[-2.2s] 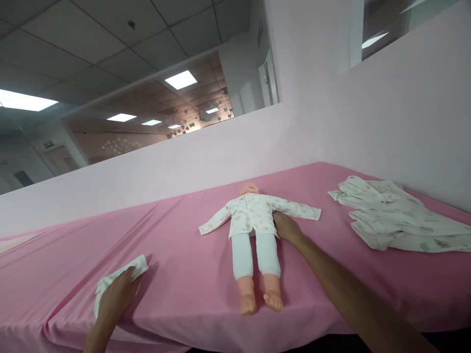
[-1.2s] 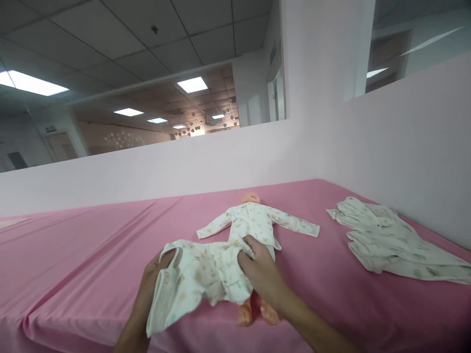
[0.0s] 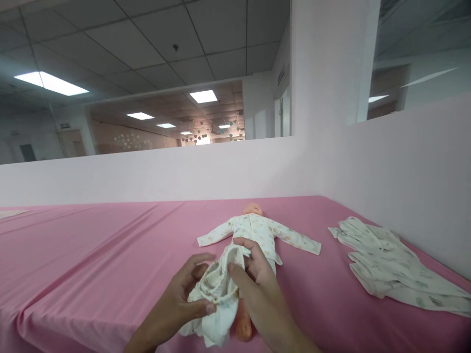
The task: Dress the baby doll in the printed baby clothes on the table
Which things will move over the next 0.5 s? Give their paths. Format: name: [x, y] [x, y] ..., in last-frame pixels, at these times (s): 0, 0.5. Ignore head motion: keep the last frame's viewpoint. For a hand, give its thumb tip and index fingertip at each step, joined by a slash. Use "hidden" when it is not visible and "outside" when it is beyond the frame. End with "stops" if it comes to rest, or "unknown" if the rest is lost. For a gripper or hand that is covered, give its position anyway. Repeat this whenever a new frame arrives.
printed baby pants: [218, 292] [190, 293]
left hand: [218, 307]/[217, 262] [177, 251]/[171, 260]
right hand: [230, 257]/[233, 240] [223, 289]/[213, 277]

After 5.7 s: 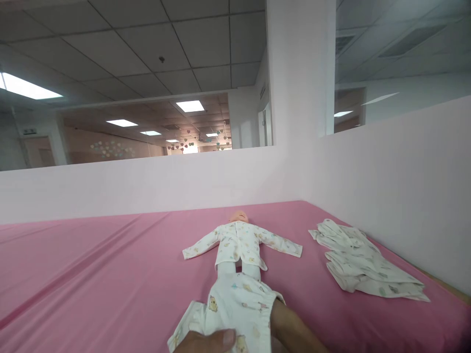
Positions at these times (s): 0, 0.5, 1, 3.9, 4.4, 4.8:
printed baby pants: hidden [192, 318] [185, 329] [214, 301] [213, 296] [218, 294]

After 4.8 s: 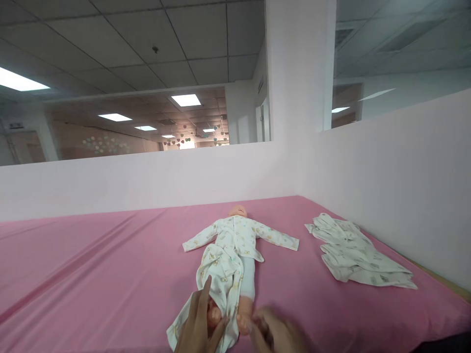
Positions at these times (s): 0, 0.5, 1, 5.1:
printed baby pants: [216, 286] [217, 286] [235, 270] [241, 263]
baby doll in printed top: [237, 242] [235, 242] [231, 240] [224, 239]
left hand: [216, 309]/[209, 278] [206, 294]/[204, 277] [199, 300]/[197, 288] unknown
right hand: [246, 310]/[247, 309] [206, 286]/[205, 283] [292, 251]/[290, 261] [207, 297]/[195, 298]

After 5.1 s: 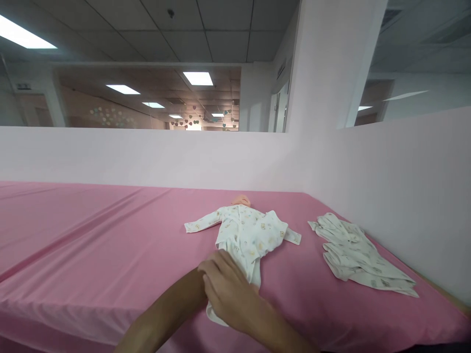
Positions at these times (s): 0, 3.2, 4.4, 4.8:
printed baby pants: [249, 250] [241, 286] [241, 302] [247, 305]

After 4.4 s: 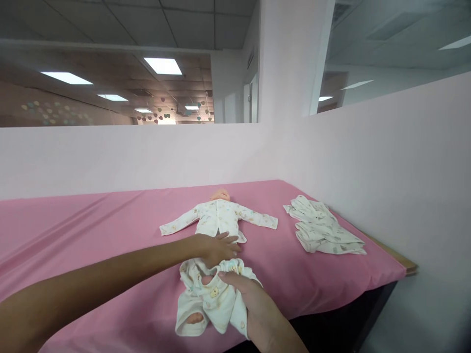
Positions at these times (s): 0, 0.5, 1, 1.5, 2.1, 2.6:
printed baby pants: [215, 294] [221, 295] [228, 296] [242, 293] [243, 291] [245, 290]
right hand: [220, 269]/[212, 276] [223, 287]/[217, 289] [246, 273]/[235, 272] [265, 263]/[256, 263] [245, 257]/[241, 255] [248, 255]/[244, 254]

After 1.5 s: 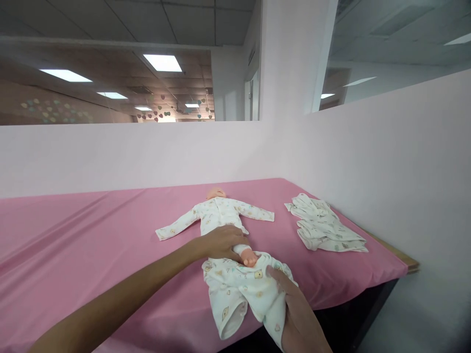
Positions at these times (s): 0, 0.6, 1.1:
left hand: [244, 259]/[247, 253] [241, 264]/[248, 254] [250, 278]/[246, 289]
right hand: [267, 262]/[257, 261] [246, 255]/[242, 254] [250, 253]/[246, 253]

